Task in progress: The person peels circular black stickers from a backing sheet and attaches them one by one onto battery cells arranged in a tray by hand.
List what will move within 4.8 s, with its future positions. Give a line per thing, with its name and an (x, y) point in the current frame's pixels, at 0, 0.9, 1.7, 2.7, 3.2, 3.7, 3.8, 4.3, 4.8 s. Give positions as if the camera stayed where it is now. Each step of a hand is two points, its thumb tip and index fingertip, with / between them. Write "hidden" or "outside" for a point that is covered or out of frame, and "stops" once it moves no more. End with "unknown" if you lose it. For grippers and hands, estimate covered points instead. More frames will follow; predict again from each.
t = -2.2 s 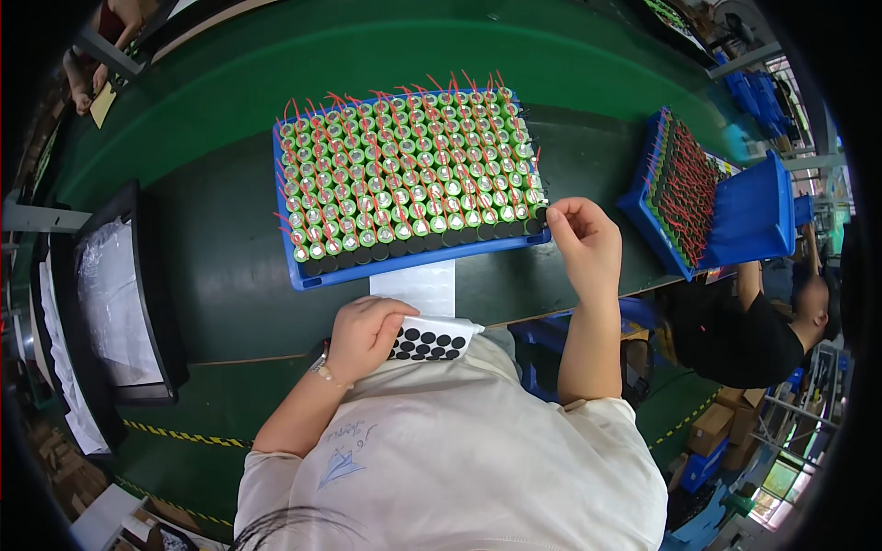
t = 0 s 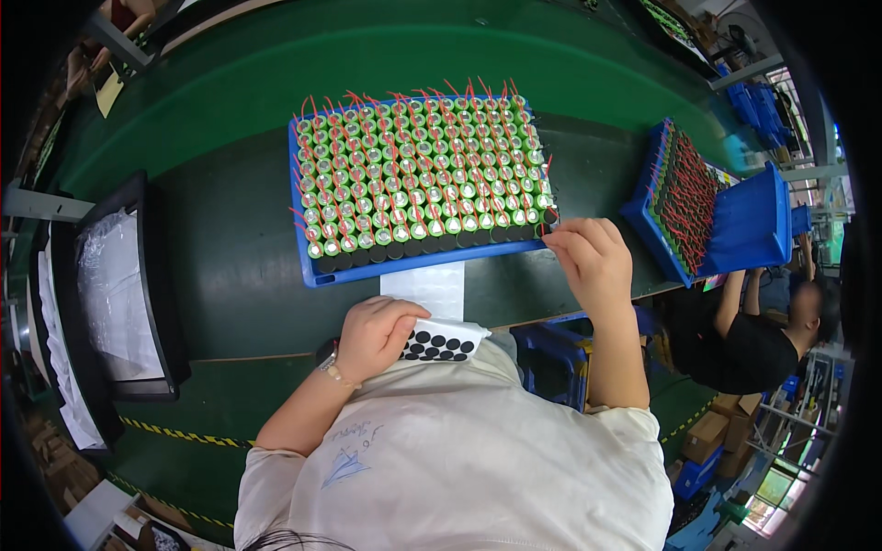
right hand: (557, 245)/(555, 240) (543, 213)/(538, 197) (543, 211)/(550, 206) (512, 220)/(508, 199) (507, 225)/(510, 211) (525, 225)/(529, 220) (530, 236)/(533, 232) (506, 236)/(491, 221) (496, 216)/(483, 203)

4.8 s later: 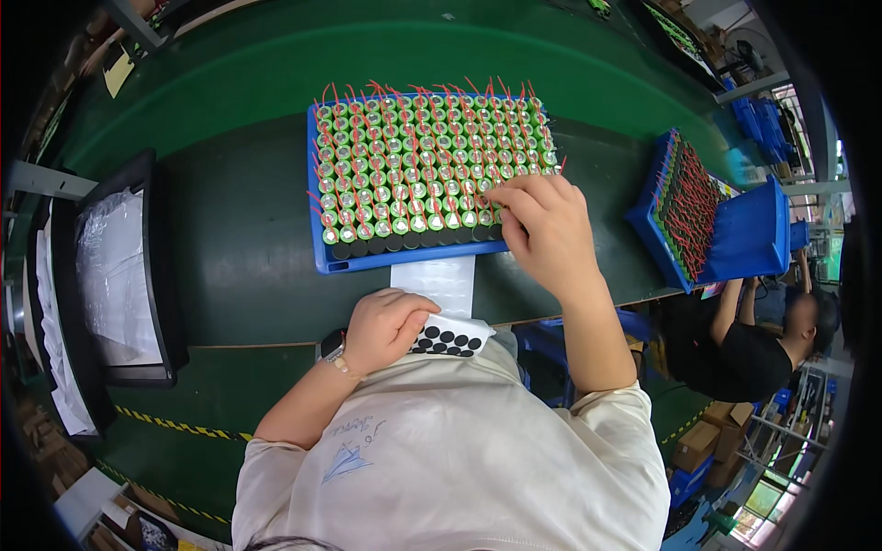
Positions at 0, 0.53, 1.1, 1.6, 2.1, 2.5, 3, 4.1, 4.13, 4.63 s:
right hand: (511, 211)/(500, 198) (513, 244)/(514, 241) (490, 212)/(472, 198) (483, 211)/(461, 195) (485, 220)/(482, 215) (494, 251)/(485, 245) (478, 242)/(479, 234) (461, 206)/(425, 189) stops

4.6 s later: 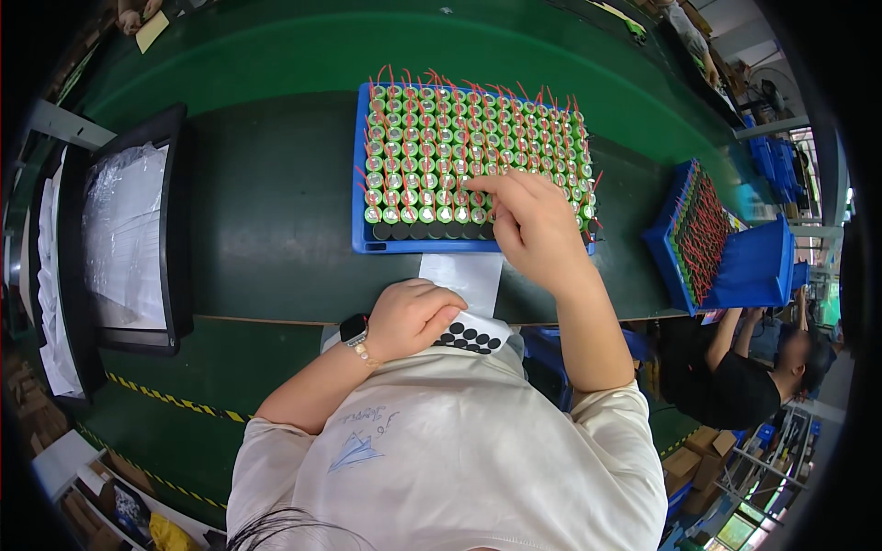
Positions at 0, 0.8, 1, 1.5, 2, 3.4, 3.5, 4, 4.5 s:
white backing sheet of black round stickers: (466, 318) (466, 319) (469, 318) (410, 340) (313, 236) (249, 253) (260, 252) (291, 275) (313, 262)
right hand: (502, 206)/(474, 187) (489, 248)/(487, 245) (487, 253)/(486, 243) (469, 279)/(469, 237) (465, 274)/(458, 242) (466, 250)/(468, 244) (467, 253)/(466, 246) (430, 213)/(401, 184) (427, 216)/(398, 186)

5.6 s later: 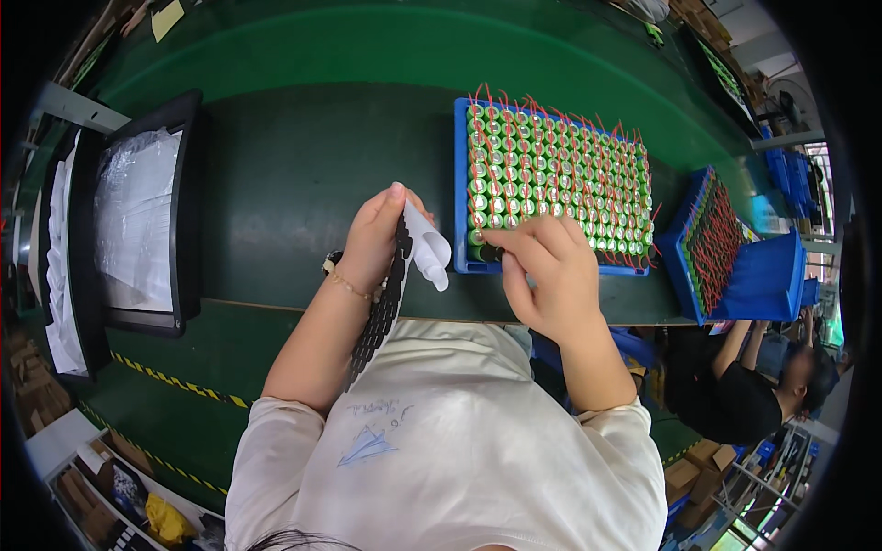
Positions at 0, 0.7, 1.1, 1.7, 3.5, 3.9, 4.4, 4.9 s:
white backing sheet of black round stickers: (397, 282) (398, 292) (409, 290) (415, 286) (496, 297) (497, 297) (480, 302) (464, 293)
left hand: (397, 182)/(417, 214) (406, 188)/(424, 222) (407, 190)/(423, 216) (394, 185)/(407, 200) (446, 283)/(442, 258) (478, 300)/(469, 268) (477, 319)/(458, 290) (446, 289)/(450, 261)
right hand: (513, 254)/(497, 236) (504, 269)/(504, 262) (496, 291)/(497, 254) (548, 288)/(556, 247) (522, 278)/(520, 267) (515, 277)/(520, 271) (487, 306)/(490, 276) (495, 279)/(508, 256)

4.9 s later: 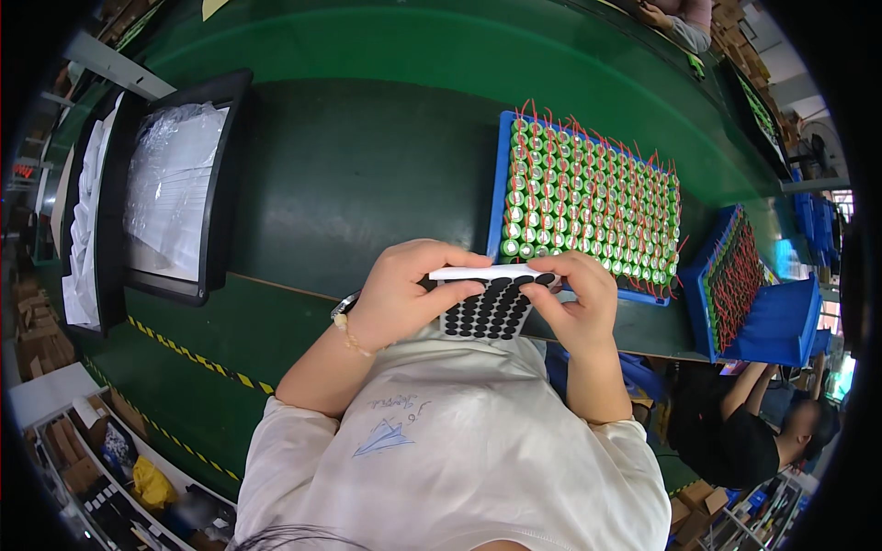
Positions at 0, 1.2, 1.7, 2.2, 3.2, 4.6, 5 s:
white backing sheet of black round stickers: (489, 299) (468, 312) (496, 328) (496, 324) (497, 321) stops
left hand: (473, 292)/(480, 266) (459, 284)/(454, 280) (486, 315)/(484, 308) (486, 316)/(483, 309) (485, 314)/(482, 306) (479, 305)/(473, 300) (479, 304)/(474, 299)
right hand: (521, 289)/(536, 268) (527, 284)/(542, 273) (528, 250)/(534, 209) (523, 248)/(527, 228) (538, 255)/(545, 248) (559, 256)/(559, 204) (555, 249)/(548, 199)

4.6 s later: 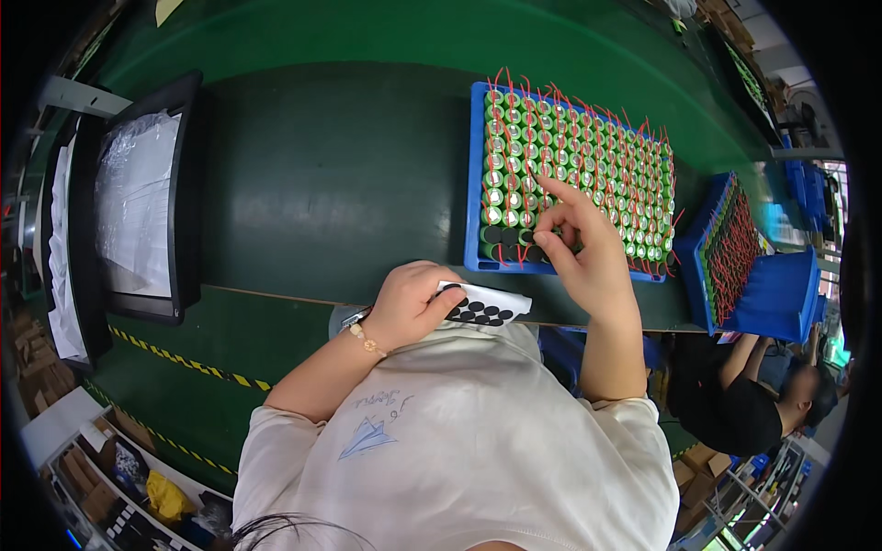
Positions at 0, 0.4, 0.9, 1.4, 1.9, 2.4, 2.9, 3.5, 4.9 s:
black round sticker: hidden hidden (512, 197) (515, 198) (520, 193) (525, 236) stops
right hand: (545, 237)/(543, 181) (540, 230)/(530, 177) (543, 231)/(523, 201) (541, 237)/(529, 207) (540, 233)/(530, 202) (564, 235)/(567, 229) (562, 233)/(564, 230) (553, 238)/(558, 228) (555, 239)/(562, 230)

